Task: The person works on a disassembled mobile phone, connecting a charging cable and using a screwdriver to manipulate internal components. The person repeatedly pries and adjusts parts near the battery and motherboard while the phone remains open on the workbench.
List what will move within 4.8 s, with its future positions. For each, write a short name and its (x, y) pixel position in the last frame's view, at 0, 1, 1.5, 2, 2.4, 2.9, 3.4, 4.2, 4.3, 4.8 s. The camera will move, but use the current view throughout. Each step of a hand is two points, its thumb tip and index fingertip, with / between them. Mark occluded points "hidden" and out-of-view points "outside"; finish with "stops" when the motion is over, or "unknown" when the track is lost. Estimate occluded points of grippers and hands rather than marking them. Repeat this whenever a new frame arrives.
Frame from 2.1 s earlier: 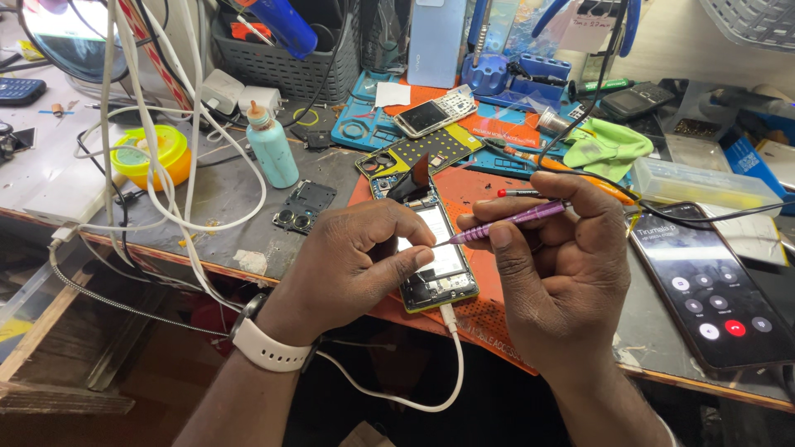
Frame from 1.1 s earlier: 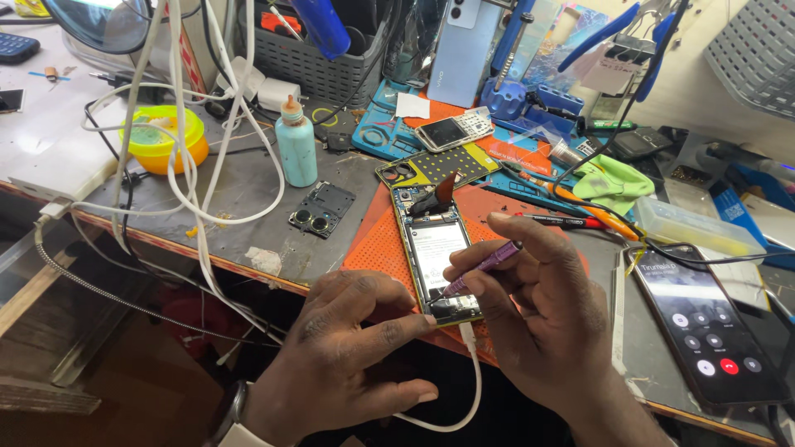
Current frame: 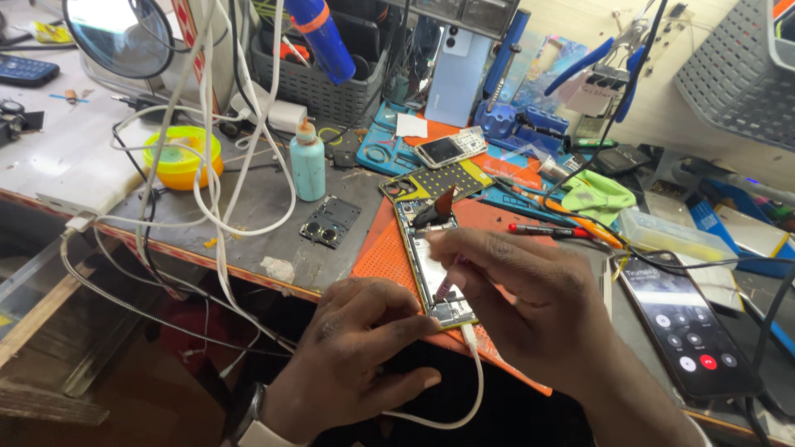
purple precision screwdriver: (450, 281) (462, 276) (591, 255) (569, 275) (538, 232) (534, 229) (545, 266) (533, 268) stops
left hand: (433, 385)/(435, 324) (435, 384)/(437, 328) (429, 387)/(434, 329) (439, 380)/(437, 324) (434, 381)/(435, 326) (434, 381)/(433, 326) (470, 282)/(455, 246) (459, 271)/(457, 263) stops
right hand: (447, 276)/(449, 243) (447, 290)/(453, 254) (584, 255)/(615, 225) (566, 276)/(578, 262) (536, 237)/(539, 226) (528, 232)/(532, 220) (556, 269)/(560, 253) (545, 276)/(554, 259) stops

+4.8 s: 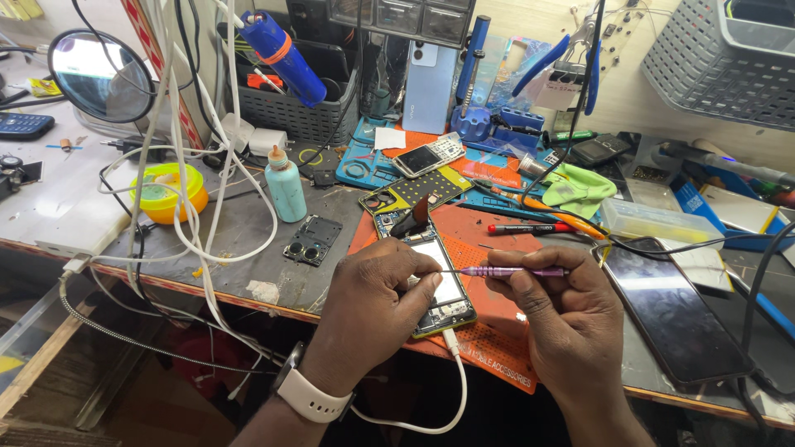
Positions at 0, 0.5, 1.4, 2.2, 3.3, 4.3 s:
purple precision screwdriver: (509, 271) (532, 274) (448, 299) (413, 316) (413, 313) hidden
left hand: (436, 279)/(434, 271) (412, 290)/(412, 280) (389, 338)/(391, 330) (388, 336)/(390, 327) (391, 337)/(391, 327) (417, 313)/(420, 308)
right hand: (519, 277)/(528, 261) (532, 281)/(556, 248) (450, 306)/(458, 255) (417, 320)/(414, 285) (413, 316)/(408, 276) (387, 275)/(386, 253)

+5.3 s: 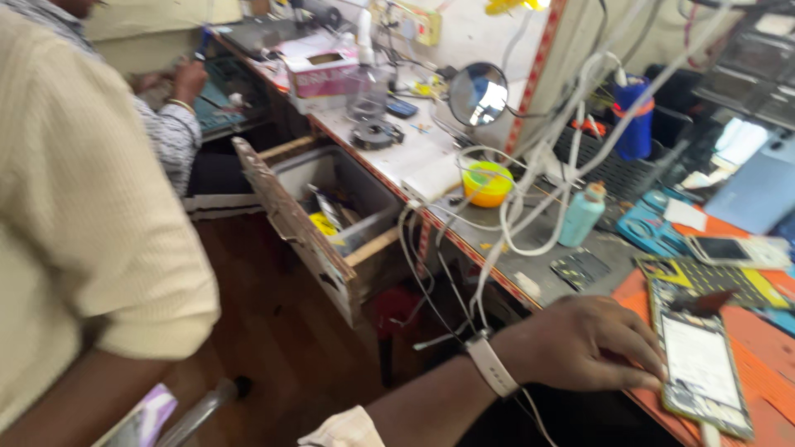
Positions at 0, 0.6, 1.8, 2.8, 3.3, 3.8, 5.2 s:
purple precision screwdriver: hidden outside outside (747, 399) (752, 399) outside (707, 365)
left hand: (646, 387)/(646, 379) (640, 376)/(643, 361) (630, 367)/(631, 352) (645, 377)/(647, 361) (648, 378)/(651, 365) (630, 326)/(630, 322) (633, 317)/(615, 289)
right hand: (637, 319)/(624, 313) outside outside (736, 411)/(789, 390) (738, 407)/(787, 387) outside (704, 368)/(701, 356)

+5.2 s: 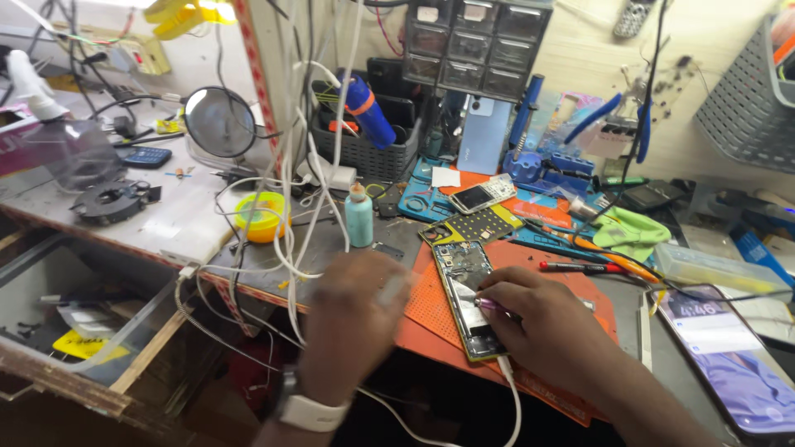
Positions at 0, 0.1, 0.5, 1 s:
black motherboard cover with camera openings: (386, 253) (386, 253) (391, 260) (483, 250)
left hand: (422, 294)/(403, 276) (388, 279)/(365, 265) (384, 280)/(358, 255) (442, 268)/(428, 237)

